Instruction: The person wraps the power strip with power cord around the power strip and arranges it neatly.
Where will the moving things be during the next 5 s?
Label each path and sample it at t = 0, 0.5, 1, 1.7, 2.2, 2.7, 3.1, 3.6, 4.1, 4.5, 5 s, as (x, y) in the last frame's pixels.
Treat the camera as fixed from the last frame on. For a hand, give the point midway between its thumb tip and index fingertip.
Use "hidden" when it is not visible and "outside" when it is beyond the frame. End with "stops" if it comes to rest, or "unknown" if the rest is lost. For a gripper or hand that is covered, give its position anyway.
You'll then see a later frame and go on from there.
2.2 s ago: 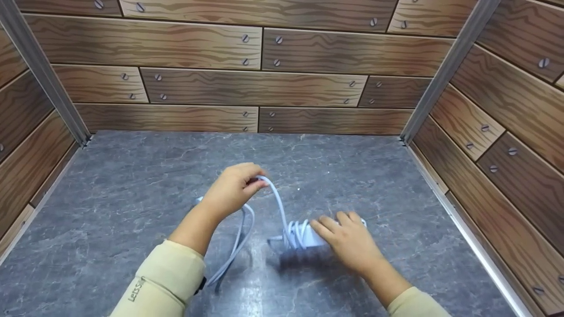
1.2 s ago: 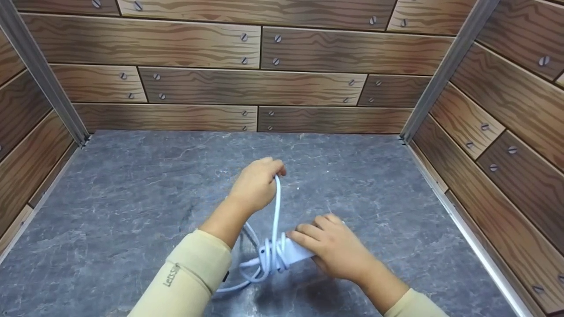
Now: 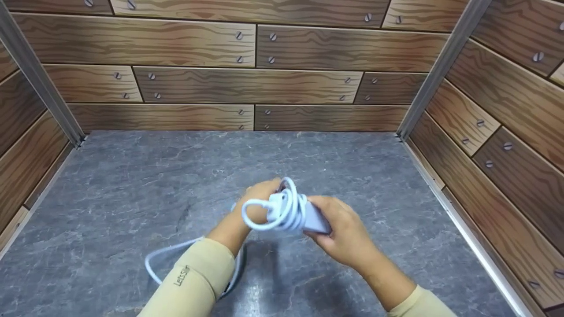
light blue power strip with cord: (304, 216) (316, 191) (318, 191) (309, 202) (341, 188) (354, 186) (362, 194) (372, 200) (376, 205) (351, 215) (316, 233)
left hand: (296, 196) (288, 209) (277, 216) (288, 230) (271, 220) (269, 220) (268, 205) (259, 192) (249, 183) (270, 175) (283, 165)
right hand: (312, 218) (325, 198) (325, 199) (312, 209) (345, 195) (359, 196) (370, 203) (380, 206) (385, 212) (365, 218) (326, 230)

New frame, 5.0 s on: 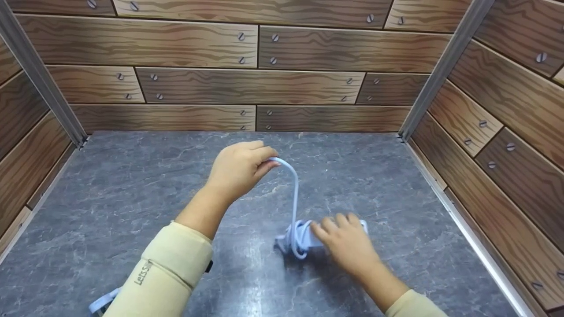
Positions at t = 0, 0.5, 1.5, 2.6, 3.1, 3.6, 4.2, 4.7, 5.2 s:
light blue power strip with cord: (318, 234) (303, 250) (310, 218) (328, 199) (319, 213) (307, 236) (304, 245) (303, 229) (304, 211)
left hand: (286, 166) (271, 166) (273, 210) (283, 239) (290, 231) (298, 229) (297, 225) (300, 202) (293, 218)
right hand: (328, 231) (310, 245) (320, 219) (340, 209) (334, 221) (320, 235) (315, 245) (313, 232) (313, 216)

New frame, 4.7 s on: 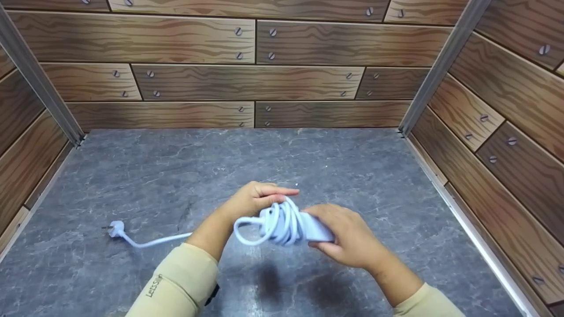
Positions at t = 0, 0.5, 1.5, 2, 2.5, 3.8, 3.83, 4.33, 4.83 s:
light blue power strip with cord: (303, 226) (304, 208) (333, 193) (341, 200) (322, 219) (291, 255) (290, 256) (289, 238) (293, 216)
left hand: (300, 199) (293, 216) (275, 228) (255, 222) (273, 200) (284, 189) (282, 189) (279, 202) (297, 227)
right hand: (313, 229) (313, 213) (347, 202) (354, 209) (338, 221) (304, 250) (304, 251) (297, 238) (304, 221)

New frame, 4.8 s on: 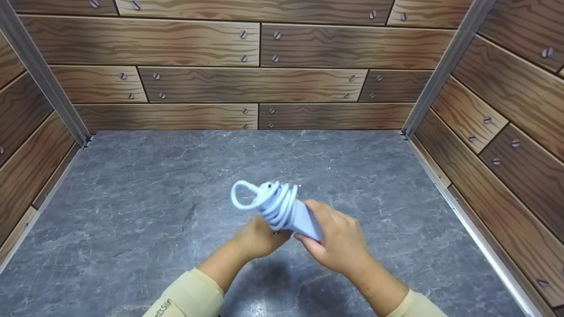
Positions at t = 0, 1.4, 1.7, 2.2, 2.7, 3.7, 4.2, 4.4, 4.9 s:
light blue power strip with cord: (297, 217) (312, 212) (306, 224) (295, 257) (290, 257) (285, 251) (288, 258) (290, 252) (292, 238)
left hand: (300, 228) (286, 244) (292, 246) (301, 246) (289, 234) (296, 232) (294, 229) (292, 227) (276, 236)
right hand: (308, 221) (330, 222) (322, 229) (310, 253) (308, 251) (300, 246) (303, 253) (305, 250) (309, 241)

